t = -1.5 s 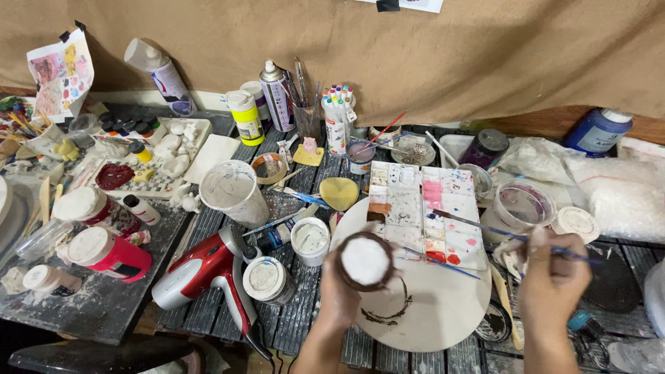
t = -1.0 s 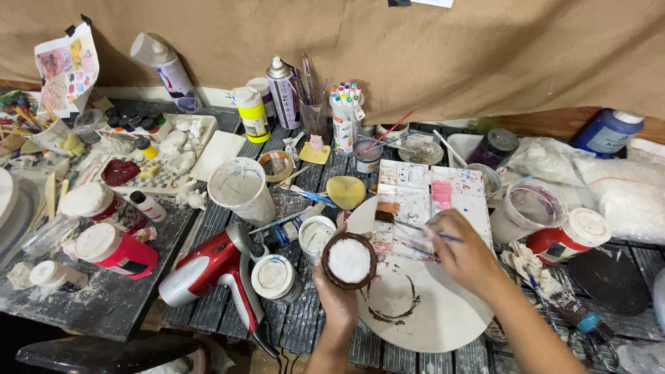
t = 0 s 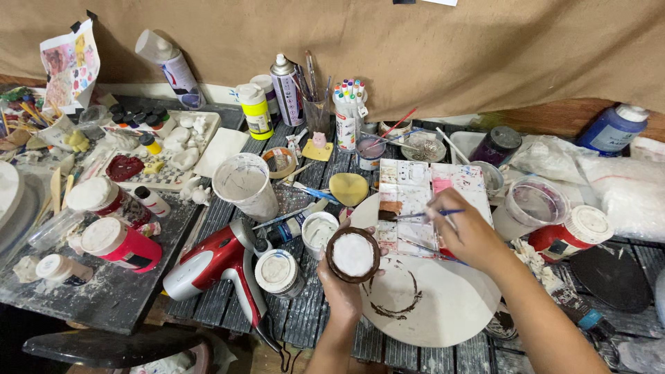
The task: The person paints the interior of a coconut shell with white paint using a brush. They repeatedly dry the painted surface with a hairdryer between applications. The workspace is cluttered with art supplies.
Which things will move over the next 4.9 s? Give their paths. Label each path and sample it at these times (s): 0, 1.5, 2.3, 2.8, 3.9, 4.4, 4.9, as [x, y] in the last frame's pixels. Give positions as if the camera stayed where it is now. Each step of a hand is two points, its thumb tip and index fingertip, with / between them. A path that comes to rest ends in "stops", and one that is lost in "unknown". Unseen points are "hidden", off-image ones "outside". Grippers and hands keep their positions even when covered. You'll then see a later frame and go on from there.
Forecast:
brown coconut shell with white interior: [353, 255] [415, 281] stops
long blue paintbrush with brown tip: [421, 215] [507, 275] [489, 289] [480, 292] [495, 298] [491, 297] [473, 313]
left hand: [324, 246]/[349, 222] [382, 254]/[430, 246] [378, 254]/[425, 245] [383, 254]/[433, 255] [375, 258]/[420, 242] [376, 254]/[416, 240] [379, 253]/[422, 247]
right hand: [429, 220]/[429, 216] [503, 268]/[504, 269] [467, 289]/[479, 284] [463, 294]/[473, 289] [476, 300]/[486, 287] [472, 293]/[486, 286] [460, 318]/[466, 306]

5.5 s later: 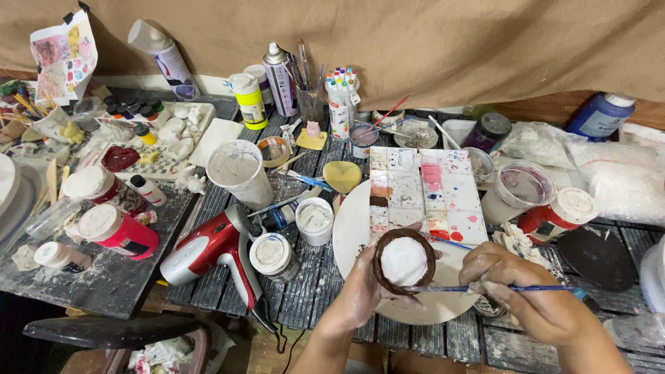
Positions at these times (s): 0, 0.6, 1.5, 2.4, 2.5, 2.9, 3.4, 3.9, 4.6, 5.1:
brown coconut shell with white interior: [404, 262] [402, 257] [402, 257] [401, 259] [402, 260] [400, 263] [397, 259] [404, 262] [391, 244] [393, 251]
long blue paintbrush with brown tip: [488, 289] [536, 282] [514, 299] [493, 294] [486, 297] [484, 299] [483, 304] [476, 321] [542, 270] [556, 319]
left hand: [372, 239]/[412, 235] [371, 246]/[395, 228] [371, 253]/[389, 238] [372, 248]/[402, 233] [372, 247]/[401, 232] [371, 247]/[403, 236] [367, 244]/[398, 231] [371, 247]/[411, 234] [355, 233]/[400, 220] [369, 240]/[414, 231]
right hand: [493, 289]/[487, 292] [536, 277]/[535, 277] [497, 291]/[497, 290] [483, 300]/[487, 286] [474, 305]/[484, 292] [471, 306]/[478, 292] [469, 315]/[475, 301] [463, 325]/[467, 318] [605, 283]/[585, 293] [606, 336]/[582, 336]

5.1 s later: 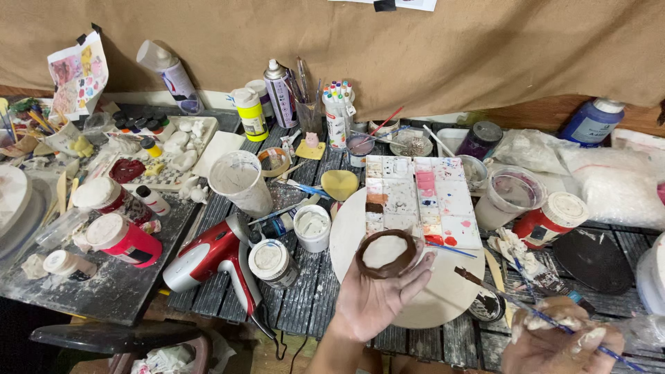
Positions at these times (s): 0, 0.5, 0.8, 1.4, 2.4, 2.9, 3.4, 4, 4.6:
brown coconut shell with white interior: [386, 253] [387, 266] [387, 281] [400, 261] [397, 261] [397, 263] [374, 256] [351, 268] [357, 276]
long blue paintbrush with brown tip: [545, 318] [552, 325] [552, 325] [561, 313] [483, 314] [516, 309] [517, 276] [474, 277] [445, 268]
left hand: [362, 243]/[405, 234] [362, 247]/[409, 245] [365, 247]/[419, 250] [399, 280]/[381, 227] [419, 296]/[374, 231] [408, 294]/[373, 231] [346, 240]/[385, 229] [322, 265]/[349, 246] [327, 266]/[366, 256]
right hand: [594, 333]/[571, 334] [591, 339]/[582, 341] [605, 337]/[581, 345] [612, 324]/[586, 337] [516, 334]/[506, 323] [569, 334]/[555, 332] [551, 291]/[537, 291] [504, 295]/[500, 285] [461, 287]/[461, 270]

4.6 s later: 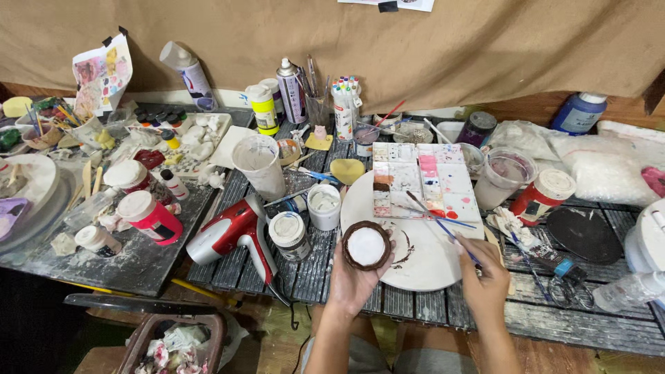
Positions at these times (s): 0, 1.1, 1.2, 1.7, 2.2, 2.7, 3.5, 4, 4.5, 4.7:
brown coconut shell with white interior: [367, 245] [361, 235] [346, 226] [302, 227] [316, 253] [367, 272] [415, 248] [405, 252] [402, 257] [405, 261]
long blue paintbrush with brown tip: [447, 231] [398, 213] stops
red and silver hairdryer: [231, 229] [231, 229] [231, 229] [225, 228] [191, 214] [414, 118] [527, 231] [479, 223] [483, 230] [474, 233]
left hand: [339, 237]/[375, 228] [330, 226]/[364, 209] [312, 222]/[340, 197] [267, 222]/[308, 201] [275, 238]/[328, 221] [316, 251]/[380, 236] [389, 239]/[422, 222] [388, 240]/[413, 219] stops
right hand: [462, 255]/[462, 238] [429, 290]/[416, 284] [375, 305]/[362, 293] [248, 293]/[250, 252] [233, 273]/[242, 223] [409, 207]/[403, 190] [541, 289]/[577, 269] [508, 270]/[539, 238] [519, 273]/[550, 234] [522, 275]/[547, 243]

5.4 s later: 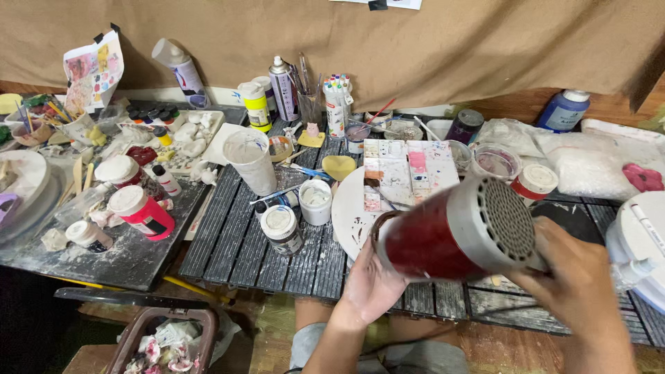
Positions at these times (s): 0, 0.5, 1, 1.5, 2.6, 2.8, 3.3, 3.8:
brown coconut shell with white interior: [384, 231] [395, 237] [384, 240] [387, 234] [402, 242] stops
red and silver hairdryer: [455, 234] [480, 247] [450, 235] [468, 251] [520, 221] [529, 228] [510, 215] [503, 225]
left hand: [372, 231]/[407, 217] [365, 231]/[402, 216] [370, 232]/[398, 222] [368, 238]/[402, 225] [422, 266]/[372, 209] [422, 266]/[376, 210] [368, 230]/[398, 216] [369, 229]/[399, 213]
right hand: [510, 271]/[529, 227] [532, 273]/[543, 229] [519, 263]/[531, 224] [523, 269]/[535, 239] [559, 263]/[584, 221] [567, 260]/[592, 226] [543, 251]/[573, 211] [544, 261]/[569, 236]

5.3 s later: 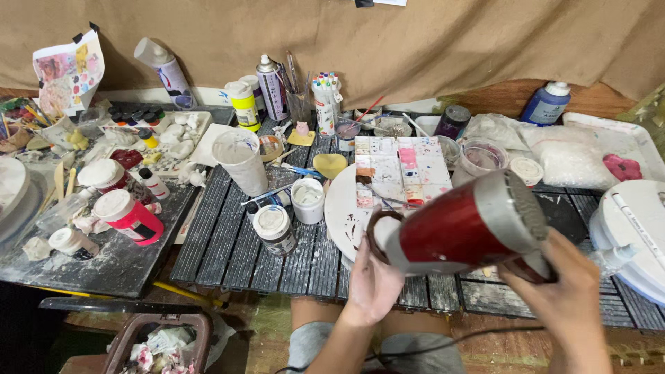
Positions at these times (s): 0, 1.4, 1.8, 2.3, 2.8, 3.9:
brown coconut shell with white interior: [384, 235] [397, 220] [396, 218] [387, 225] [391, 223] [388, 234]
red and silver hairdryer: [465, 225] [470, 196] [454, 191] [451, 213] [497, 202] [457, 218]
left hand: [366, 235]/[382, 210] [373, 206]/[400, 194] [372, 203]/[400, 193] [371, 213]/[405, 203] [367, 220]/[388, 207] [368, 229]/[393, 208]
right hand: [500, 266]/[520, 236] [503, 232]/[525, 200] [495, 226]/[517, 195] [497, 234]/[514, 198] [522, 237]/[549, 210] [493, 245]/[512, 217]

